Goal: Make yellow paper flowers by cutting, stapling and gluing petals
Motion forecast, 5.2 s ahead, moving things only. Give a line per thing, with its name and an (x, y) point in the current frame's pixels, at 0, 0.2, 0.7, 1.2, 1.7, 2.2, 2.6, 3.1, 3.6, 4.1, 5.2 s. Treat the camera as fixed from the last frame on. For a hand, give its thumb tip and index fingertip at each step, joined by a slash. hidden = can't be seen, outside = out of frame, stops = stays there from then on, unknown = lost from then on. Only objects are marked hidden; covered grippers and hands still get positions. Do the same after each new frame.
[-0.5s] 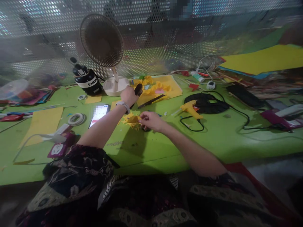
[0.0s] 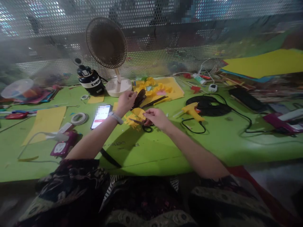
yellow paper flower: (139, 114) (138, 114) (135, 117) (134, 118) (135, 118) (138, 122) (138, 123) (139, 125) (138, 126) (139, 125) (136, 119)
left hand: (136, 93)/(136, 97) (132, 103)/(135, 107) (133, 117)/(134, 120) (134, 118)/(134, 120) (134, 118)/(134, 121) (136, 120)/(136, 125) (136, 121)/(136, 127) (139, 128)/(138, 127) (138, 125)/(134, 128) (137, 123)/(135, 129) (133, 120)/(135, 116)
right hand: (143, 115)/(143, 116) (142, 114)/(142, 115) (138, 119)/(138, 120) (137, 119)/(137, 121) (138, 120)/(137, 121) (139, 124)/(137, 122) (138, 124)/(138, 122) (138, 125)/(137, 124) (138, 124)/(140, 123) (137, 118)/(143, 125) (137, 124)/(139, 127)

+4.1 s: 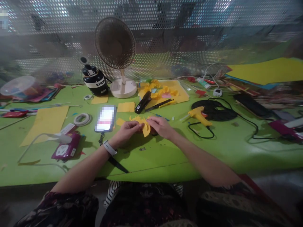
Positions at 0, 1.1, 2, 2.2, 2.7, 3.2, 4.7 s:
yellow paper flower: (146, 128) (142, 122) stops
left hand: (144, 126)/(141, 132) (140, 123)/(142, 118) (141, 125)/(143, 121) stops
right hand: (145, 121)/(150, 128) (144, 126)/(146, 130) (146, 124)/(147, 125) (145, 124)/(146, 125) (146, 124)/(146, 124) (146, 123)/(142, 120) (146, 122)/(140, 120)

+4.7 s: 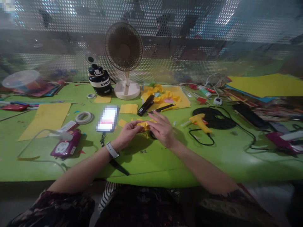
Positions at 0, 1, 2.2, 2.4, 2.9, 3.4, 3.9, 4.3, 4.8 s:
left hand: (145, 126)/(146, 124) (142, 123)/(143, 121) (143, 128)/(146, 125) (143, 128)/(146, 125) (140, 120)/(142, 116) (141, 122)/(144, 118) (141, 122)/(144, 118) (142, 125)/(145, 119) (140, 126)/(146, 122)
right hand: (149, 125)/(143, 122) (144, 130)/(140, 121) (147, 127)/(145, 124) (148, 126)/(145, 124) (153, 118)/(150, 116) (152, 119)/(150, 117) (152, 119)/(150, 117) (151, 120)/(149, 117) (150, 123)/(146, 122)

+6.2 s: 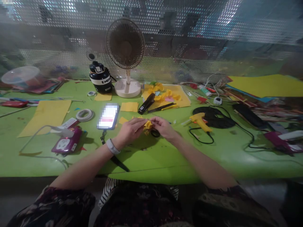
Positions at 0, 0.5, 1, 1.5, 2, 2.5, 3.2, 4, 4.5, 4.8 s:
yellow paper flower: (148, 125) (146, 123) (146, 123) (147, 123) (147, 123) (146, 123) (145, 121) stops
left hand: (144, 127)/(149, 121) (148, 126)/(153, 124) (144, 122)/(148, 126) (144, 123)/(148, 123) (145, 123)/(150, 124) (144, 123)/(149, 124) (142, 123)/(147, 121) (144, 123)/(144, 119) (143, 121)/(142, 122) (143, 121)/(143, 122)
right hand: (149, 122)/(148, 123) (148, 121)/(150, 122) (148, 121)/(150, 122) (148, 121)/(148, 118) (150, 123)/(147, 117) (149, 123)/(146, 119) (151, 122)/(147, 118) (150, 121)/(147, 118) (151, 122)/(149, 115) (150, 125)/(149, 115)

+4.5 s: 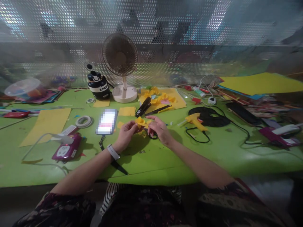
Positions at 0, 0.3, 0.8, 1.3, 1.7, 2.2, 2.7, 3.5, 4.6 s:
yellow paper flower: (141, 122) (142, 122) (142, 123) (144, 125) (144, 125) (147, 122) (146, 121) (141, 121) (143, 124)
left hand: (140, 124)/(140, 125) (140, 124)/(140, 125) (140, 125)/(140, 125) (144, 129)/(144, 128) (144, 131)/(144, 130) (149, 134)/(149, 132) (149, 135)/(148, 124) (139, 123)/(141, 124) (140, 122)/(138, 126)

